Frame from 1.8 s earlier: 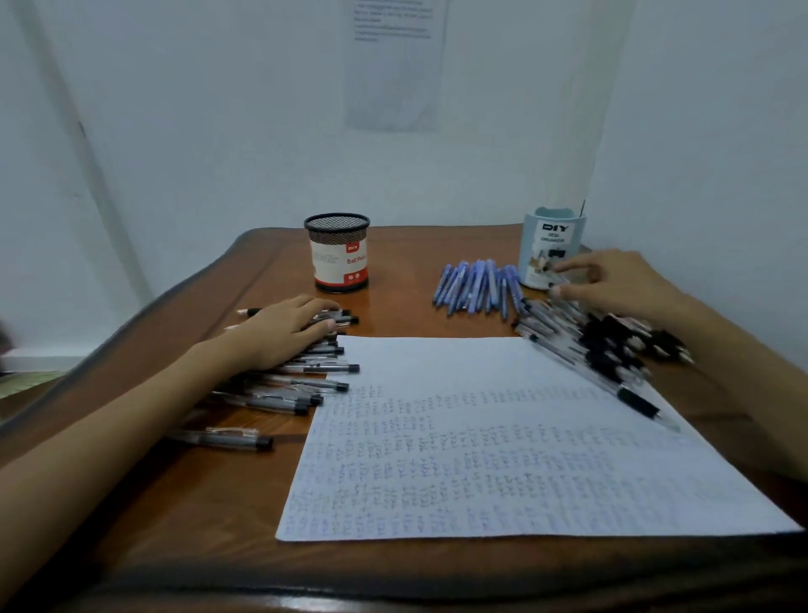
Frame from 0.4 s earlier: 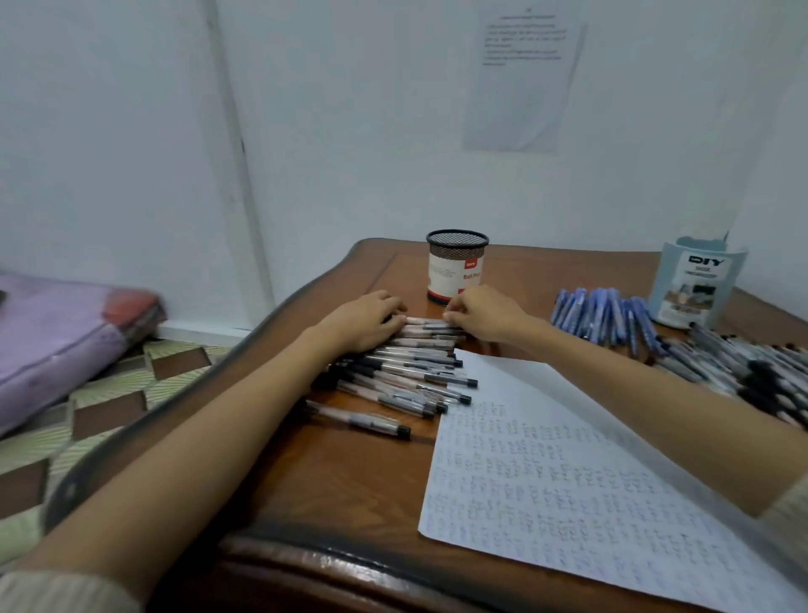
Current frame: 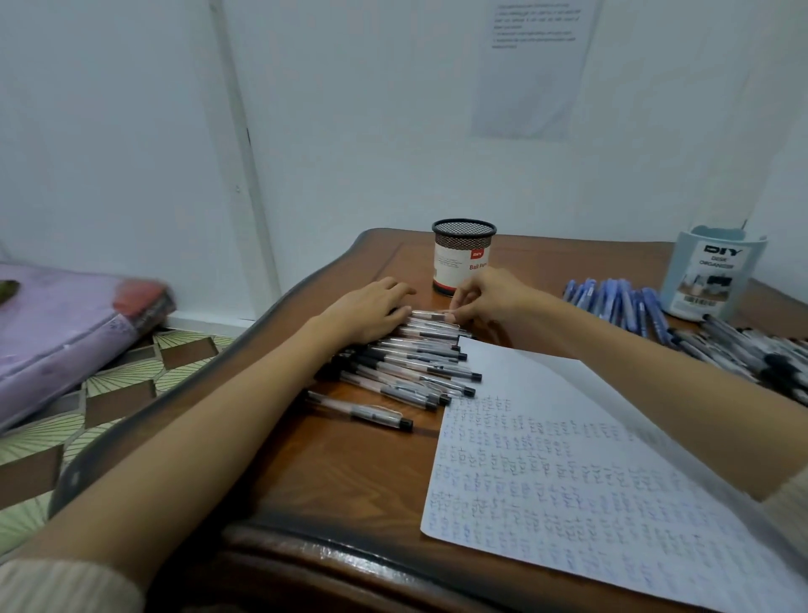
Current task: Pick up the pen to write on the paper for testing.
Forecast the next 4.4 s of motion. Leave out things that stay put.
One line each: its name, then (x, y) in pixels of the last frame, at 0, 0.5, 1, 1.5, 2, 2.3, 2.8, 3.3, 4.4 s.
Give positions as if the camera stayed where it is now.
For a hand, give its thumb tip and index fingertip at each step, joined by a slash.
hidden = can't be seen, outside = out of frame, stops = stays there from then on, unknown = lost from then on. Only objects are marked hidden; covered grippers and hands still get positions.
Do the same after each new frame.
clear pen with black grip: (424, 315) (593, 294) (597, 364) (571, 325) (567, 335) (562, 337) (564, 333) (565, 329) (561, 343)
left hand: (413, 306)/(416, 289) (494, 330)/(498, 309) (509, 358)/(516, 342) (482, 332)/(475, 323) stops
right hand: (444, 315)/(449, 315) (600, 249)/(598, 260) (572, 317)/(564, 305) (541, 311)/(550, 317) (490, 347)/(544, 371) (498, 358)/(537, 379) (505, 357)/(539, 375) (508, 356)/(544, 372) (531, 303)/(507, 316)

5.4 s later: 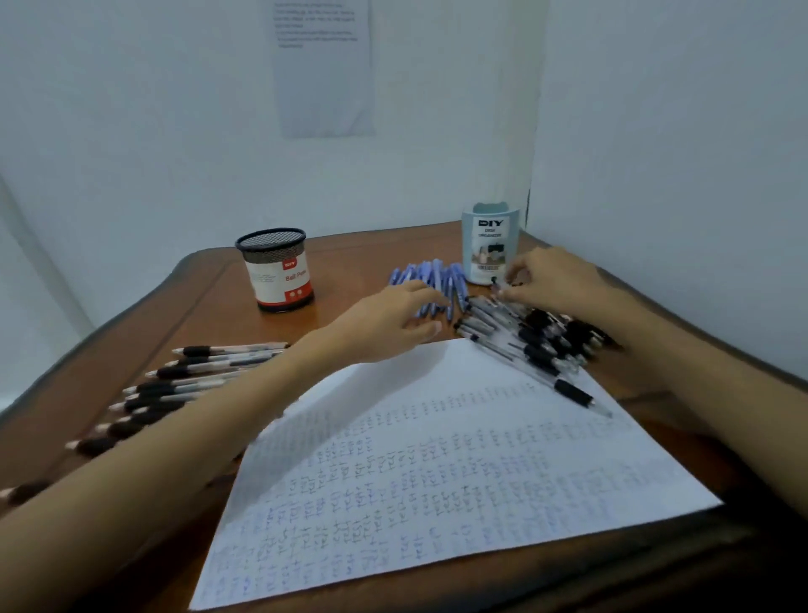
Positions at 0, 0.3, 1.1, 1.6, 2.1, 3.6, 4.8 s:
clear pen with black grip: hidden hidden (199, 421) (212, 430) (290, 281) (362, 327) (362, 327)
left hand: (442, 318)/(451, 301) (445, 326)/(453, 308) (147, 439)/(158, 395) (137, 443)/(161, 398) (137, 444)/(162, 398) (138, 449)/(165, 402) (129, 456)/(163, 405)
right hand: (492, 288)/(506, 279) (475, 279)/(494, 269) (216, 436)/(217, 415) (247, 446)/(272, 416) (297, 233)/(302, 230) (295, 349)/(343, 361) (326, 362)/(349, 366)

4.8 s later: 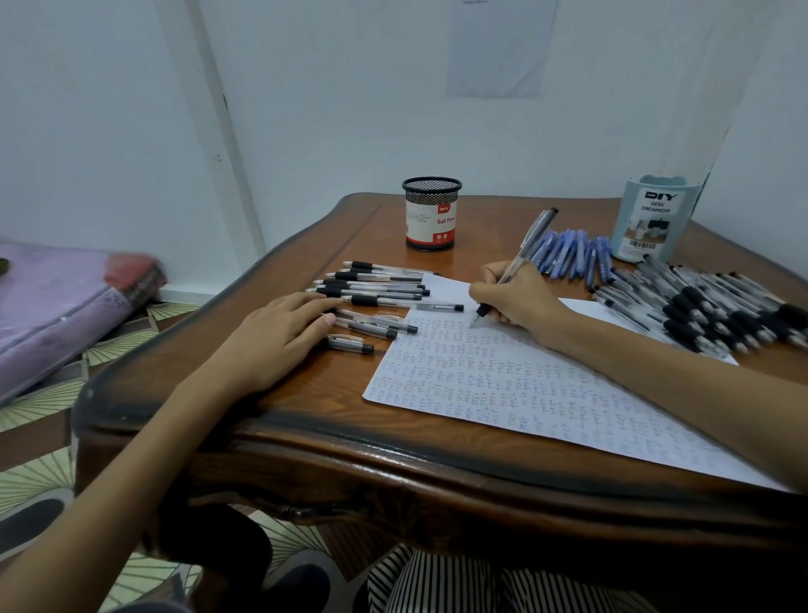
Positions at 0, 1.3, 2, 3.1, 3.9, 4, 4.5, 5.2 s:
clear pen with black grip: (514, 267) (514, 265) (503, 289) hidden hidden hidden hidden hidden
clear pen with black grip: hidden hidden hidden hidden (396, 290) (397, 279) (460, 240) (499, 212)
right hand: (471, 293)/(496, 297) (473, 238)/(478, 283) (467, 260)/(455, 255) (530, 249)/(524, 248) (385, 300)/(409, 298) (395, 289)/(408, 284) (443, 259)/(443, 257) (492, 219)/(495, 208)

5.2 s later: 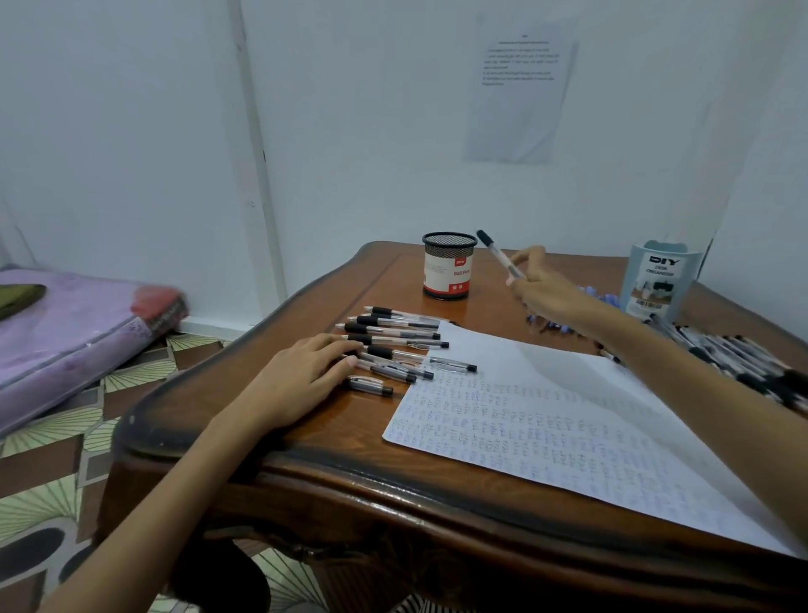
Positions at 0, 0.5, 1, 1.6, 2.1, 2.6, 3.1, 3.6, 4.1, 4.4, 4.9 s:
clear pen with black grip: (513, 269) (539, 282) (517, 314) (528, 318) (524, 320) (524, 319) (527, 317) (528, 316) (547, 340) (537, 343) (550, 330)
right hand: (506, 276)/(509, 266) (536, 262)/(530, 266) (511, 297)/(505, 278) (506, 290)/(477, 328) (474, 330)/(506, 352) (480, 329)/(504, 352) (484, 329)/(507, 350) (487, 326)/(510, 349) (518, 282)/(507, 295) (507, 287)/(485, 301) (512, 308)/(507, 327)

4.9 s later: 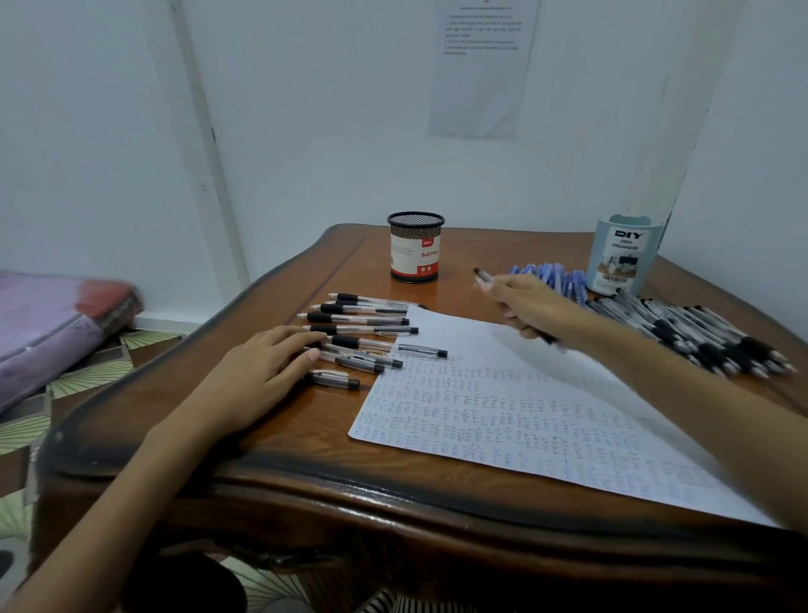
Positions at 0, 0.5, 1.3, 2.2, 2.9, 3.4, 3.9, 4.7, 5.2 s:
clear pen with black grip: (519, 310) (654, 316) hidden hidden hidden hidden hidden hidden hidden
clear pen with black grip: (374, 301) (374, 301) (372, 302) (553, 268) (542, 315) (518, 301) (488, 292) stops
left hand: (325, 347)/(332, 327) (317, 355)/(332, 330) (317, 341)/(325, 323) (439, 322)/(444, 302) (440, 328)/(448, 311) stops
right hand: (480, 289)/(476, 308) (617, 294)/(633, 292) (396, 290)/(401, 291) (551, 226)/(555, 224) (520, 278)/(516, 266) (487, 281)/(485, 298) (444, 313)/(476, 335) (446, 320)/(475, 337) (447, 320)/(475, 335)

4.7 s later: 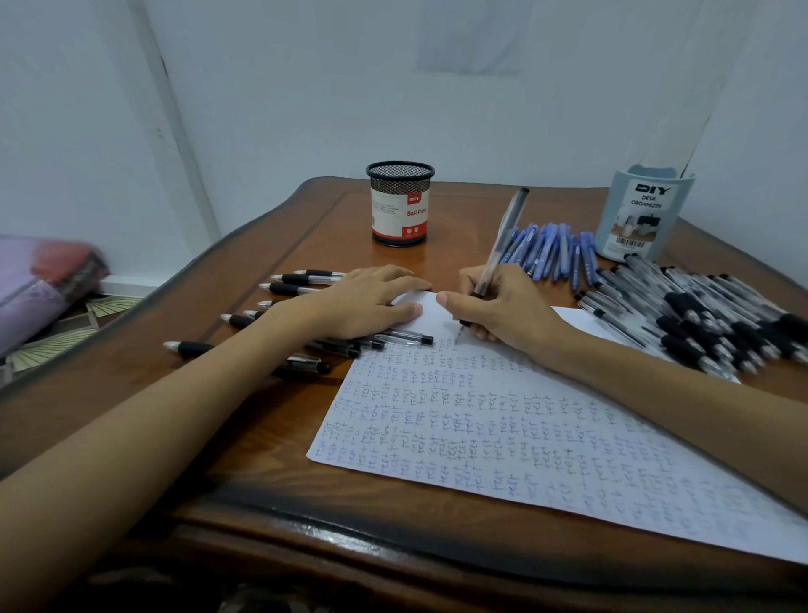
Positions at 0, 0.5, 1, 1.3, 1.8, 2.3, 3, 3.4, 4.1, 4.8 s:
clear pen with black grip: (492, 264) (491, 264) (496, 259) (511, 244) (500, 261) (497, 285) (685, 266) (685, 287) hidden hidden
clear pen with black grip: (383, 332) (383, 332) (383, 332) (383, 332) (383, 332) (383, 332) (383, 332) (378, 332) (370, 331) (515, 269)
left hand: (423, 302)/(435, 282) (423, 302)/(435, 282) (423, 302)/(435, 280) (424, 304)/(435, 280) (424, 303)/(435, 280) (423, 304)/(434, 280) (493, 303)/(511, 275) (566, 322)/(571, 295) (320, 304)/(326, 285) (337, 296)/(340, 268)
right hand: (434, 294)/(469, 315) (435, 294)/(469, 313) (442, 291)/(471, 310) (445, 262)/(462, 272) (488, 235)/(480, 244) (468, 257)/(458, 272) (654, 262)/(667, 259) (662, 260)/(681, 260) (383, 347)/(392, 330) (514, 213)/(512, 195)

